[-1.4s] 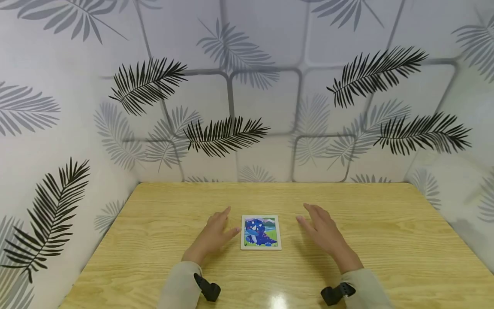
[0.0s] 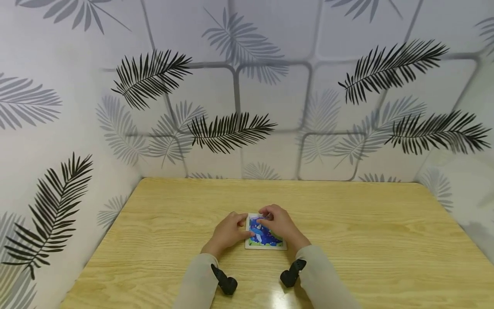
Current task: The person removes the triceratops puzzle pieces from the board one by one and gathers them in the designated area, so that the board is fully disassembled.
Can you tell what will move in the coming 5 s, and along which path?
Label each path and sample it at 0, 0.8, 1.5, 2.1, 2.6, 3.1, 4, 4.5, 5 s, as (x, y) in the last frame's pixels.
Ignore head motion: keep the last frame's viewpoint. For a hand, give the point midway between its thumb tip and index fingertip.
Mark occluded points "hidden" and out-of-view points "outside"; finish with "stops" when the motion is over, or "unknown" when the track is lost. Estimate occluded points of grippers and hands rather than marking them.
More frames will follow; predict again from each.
pink and blue puzzle piece: (255, 221) (254, 219) (254, 220) (253, 219) (254, 220) (255, 219) (254, 220) (258, 217) (283, 213)
right hand: (258, 211) (255, 215) (255, 215) (255, 215) (255, 215) (256, 215) (256, 210) (259, 207) (283, 203)

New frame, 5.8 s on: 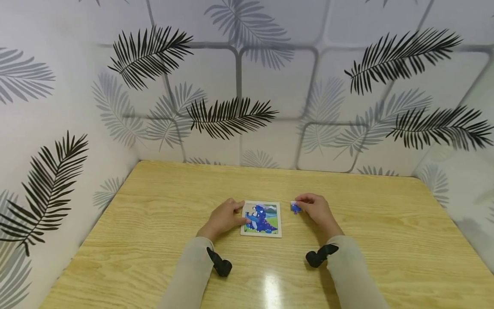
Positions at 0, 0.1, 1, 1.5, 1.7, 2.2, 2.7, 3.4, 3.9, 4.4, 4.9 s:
blue puzzle piece with white horn: (262, 209) (262, 209) (262, 209) (262, 209) (262, 209) (262, 209) (260, 207) (260, 206) (260, 205) (261, 205) (281, 198)
right hand: (294, 197) (294, 197) (294, 193) (275, 192) (264, 194) (258, 202) (255, 206) (256, 205) (257, 199) (261, 197) (281, 192)

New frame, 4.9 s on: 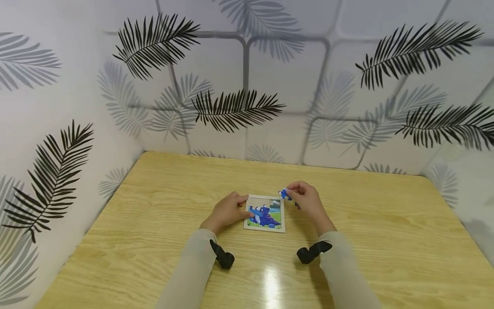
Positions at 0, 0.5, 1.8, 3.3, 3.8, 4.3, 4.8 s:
blue puzzle piece with white horn: (286, 194) (310, 201) (313, 205) stops
right hand: (286, 187) (308, 192) (312, 195) (276, 195) (274, 199) stops

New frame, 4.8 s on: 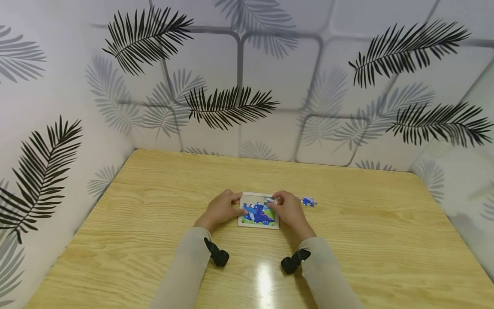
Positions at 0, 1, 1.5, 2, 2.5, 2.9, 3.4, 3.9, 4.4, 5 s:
mountain and lake puzzle piece: (269, 201) (270, 201) (270, 201) (270, 201) (269, 201) (268, 200) (275, 198) (315, 197) (325, 203) (323, 203)
right hand: (270, 198) (270, 199) (270, 198) (271, 198) (270, 197) (272, 194) (280, 190) (315, 190) (325, 195) (324, 196)

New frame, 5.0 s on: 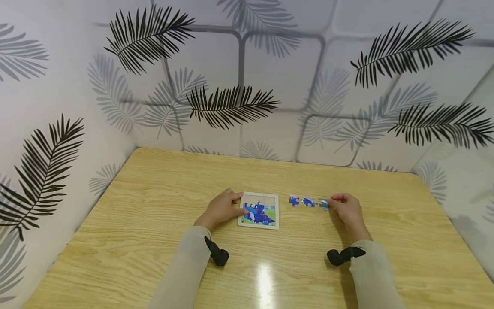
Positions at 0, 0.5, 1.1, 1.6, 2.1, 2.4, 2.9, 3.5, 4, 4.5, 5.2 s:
light blue snout puzzle piece: (249, 209) (249, 209) (249, 209) (249, 209) (249, 209) (249, 208) (249, 208) (248, 207) (254, 202) (279, 202) (294, 210)
right hand: (325, 196) (325, 195) (306, 188) (266, 195) (253, 200) (253, 203) (253, 203) (254, 201) (260, 196) (283, 195) (296, 203)

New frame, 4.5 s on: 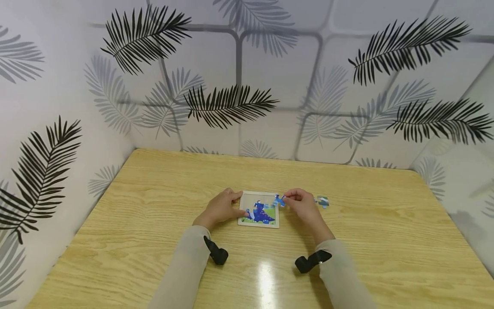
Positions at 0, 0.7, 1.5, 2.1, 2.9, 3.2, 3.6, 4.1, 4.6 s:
light blue snout puzzle piece: (279, 201) (294, 209) stops
right hand: (283, 194) (296, 202) (297, 200) (287, 199) (258, 199) stops

